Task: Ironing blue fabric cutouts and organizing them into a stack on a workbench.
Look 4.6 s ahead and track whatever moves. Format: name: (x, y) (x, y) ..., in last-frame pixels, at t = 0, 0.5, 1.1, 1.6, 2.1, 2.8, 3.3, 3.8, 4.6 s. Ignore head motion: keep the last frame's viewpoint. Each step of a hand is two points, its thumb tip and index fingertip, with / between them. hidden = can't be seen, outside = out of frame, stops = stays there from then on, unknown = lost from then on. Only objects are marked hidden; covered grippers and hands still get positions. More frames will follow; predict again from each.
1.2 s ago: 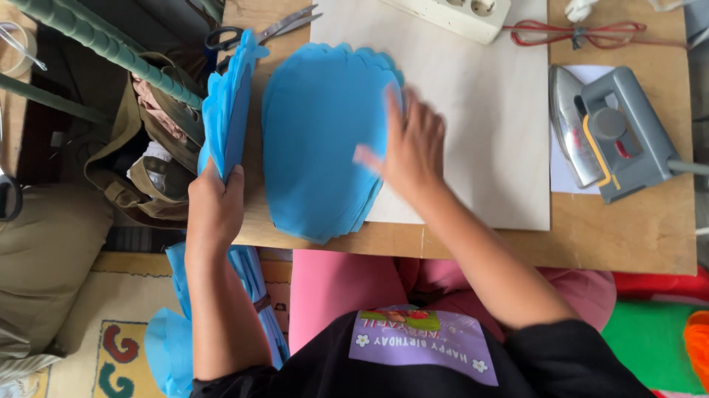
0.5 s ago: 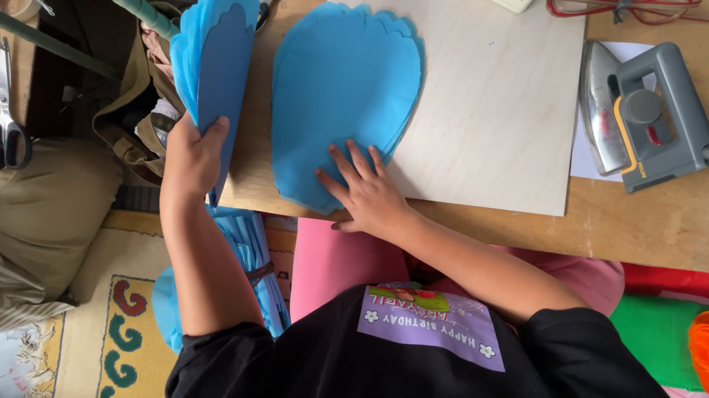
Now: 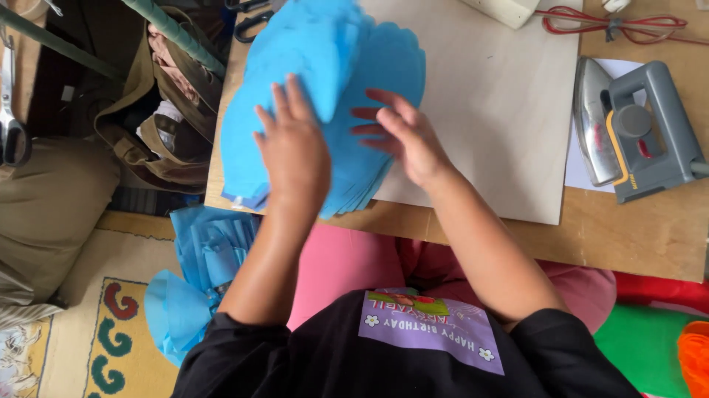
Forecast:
bunch of smaller blue scalloped fabric cutouts: (290, 94) (326, 126) (334, 128) (348, 126) (344, 128) (352, 110) (332, 130) (269, 147) (286, 139)
stack of large blue scalloped fabric cutouts: (363, 111) (363, 111) (363, 111) (363, 111) (363, 111) (354, 86) (347, 95) (284, 113) (352, 100)
left hand: (298, 126)/(291, 80) (313, 152)/(271, 97) (283, 139)/(250, 127) (292, 128)/(276, 131) (292, 163)/(287, 178) (263, 147)/(292, 155) (295, 158)/(285, 140) (233, 178)/(222, 159) (318, 182)/(291, 132)
right hand: (379, 116)/(370, 97) (360, 118)/(363, 100) (392, 121)/(432, 97) (405, 158)/(445, 118) (327, 218)/(316, 153) (346, 178)/(328, 142) (329, 217)/(319, 174) (351, 201)/(347, 167) (539, 118)/(566, 80)

